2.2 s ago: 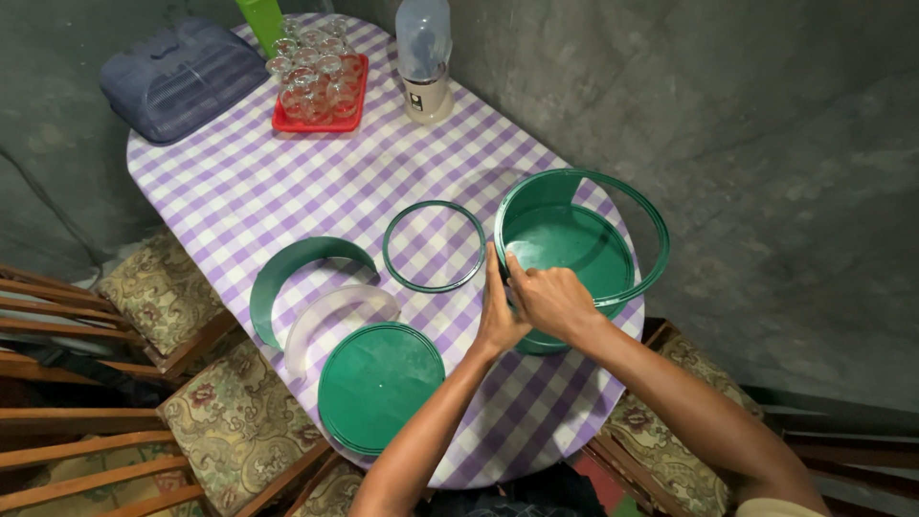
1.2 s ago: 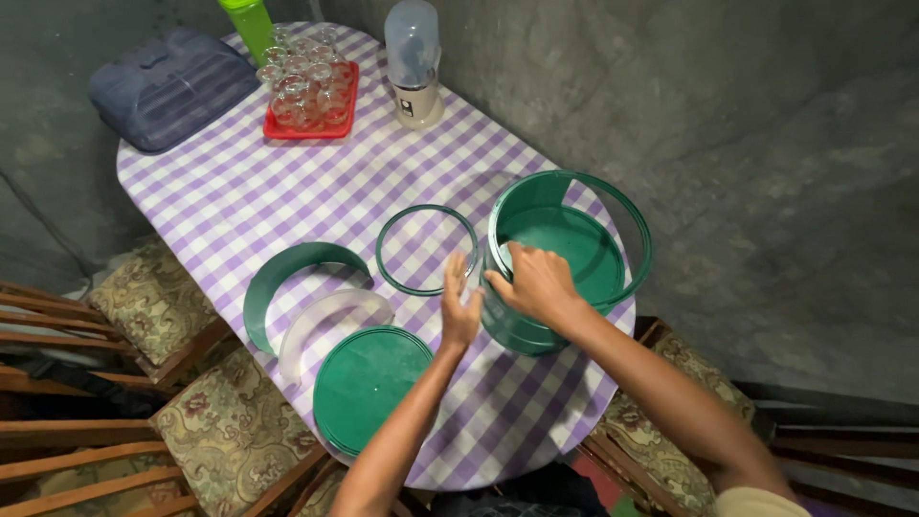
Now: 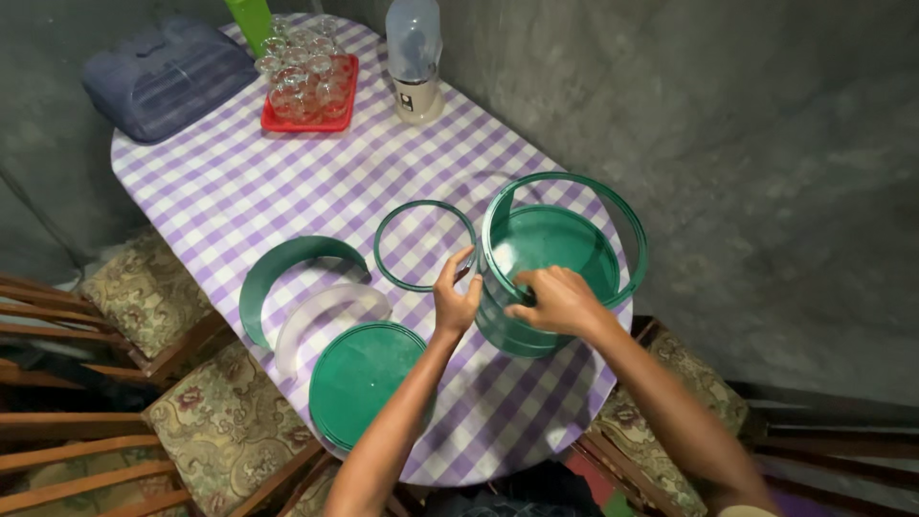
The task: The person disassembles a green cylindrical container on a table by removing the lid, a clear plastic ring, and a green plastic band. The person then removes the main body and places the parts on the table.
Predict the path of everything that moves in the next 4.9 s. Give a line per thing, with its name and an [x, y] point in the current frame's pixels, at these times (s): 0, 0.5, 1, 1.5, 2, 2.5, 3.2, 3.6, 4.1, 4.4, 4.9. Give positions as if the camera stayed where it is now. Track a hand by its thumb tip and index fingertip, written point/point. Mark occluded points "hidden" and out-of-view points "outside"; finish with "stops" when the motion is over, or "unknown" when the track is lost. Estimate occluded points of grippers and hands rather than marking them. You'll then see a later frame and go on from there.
green plastic ring: [564, 243] [565, 244] [564, 240] [568, 242] [568, 242] [562, 242] [561, 237] [564, 236] [597, 244] stops
green cylindrical container: [547, 273] [548, 273] [547, 272] [549, 273] [549, 274] [548, 274] [544, 271] [550, 276] [577, 278] stops
left hand: [477, 275]/[471, 248] [483, 283]/[476, 243] [484, 282]/[475, 239] [492, 292]/[474, 242] [493, 292]/[473, 241] [494, 291]/[472, 244] [457, 263]/[452, 244] [467, 267]/[459, 238] [510, 291]/[496, 239] [520, 293]/[505, 238] [542, 308]/[513, 230]
right hand: [511, 315]/[515, 286] [488, 277]/[489, 242] [486, 273]/[489, 243] [488, 277]/[490, 243] [490, 281]/[490, 245] [482, 274]/[484, 249] [479, 255]/[491, 241] [513, 299]/[503, 266] [579, 320]/[559, 293] [536, 298]/[542, 269] [525, 276]/[528, 259]

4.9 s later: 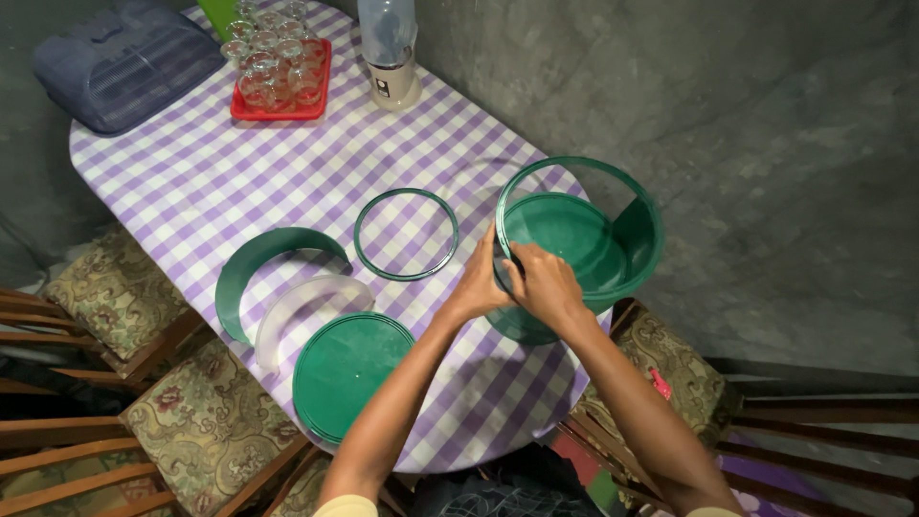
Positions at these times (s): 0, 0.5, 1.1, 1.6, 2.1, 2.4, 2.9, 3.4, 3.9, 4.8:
green plastic ring: [579, 228] [585, 230] [578, 238] [551, 181] [389, 183] [365, 212] [404, 224] [396, 230] [396, 232] [395, 222]
left hand: [525, 294]/[494, 216] [523, 270]/[493, 219] [534, 295]/[490, 223] [450, 232]/[452, 212] [347, 242]/[342, 231] [334, 265]/[326, 254] [386, 278]/[358, 266] [394, 284]/[377, 271] [399, 284]/[376, 275] [411, 267]/[405, 254]
right hand: [507, 262]/[510, 245] [506, 260]/[517, 257] [501, 252]/[515, 253] [493, 260]/[491, 239] [414, 277]/[415, 261] [422, 263]/[427, 255] [443, 262]/[442, 266] [430, 258]/[428, 263] [427, 266]/[436, 266] [419, 297]/[419, 289]

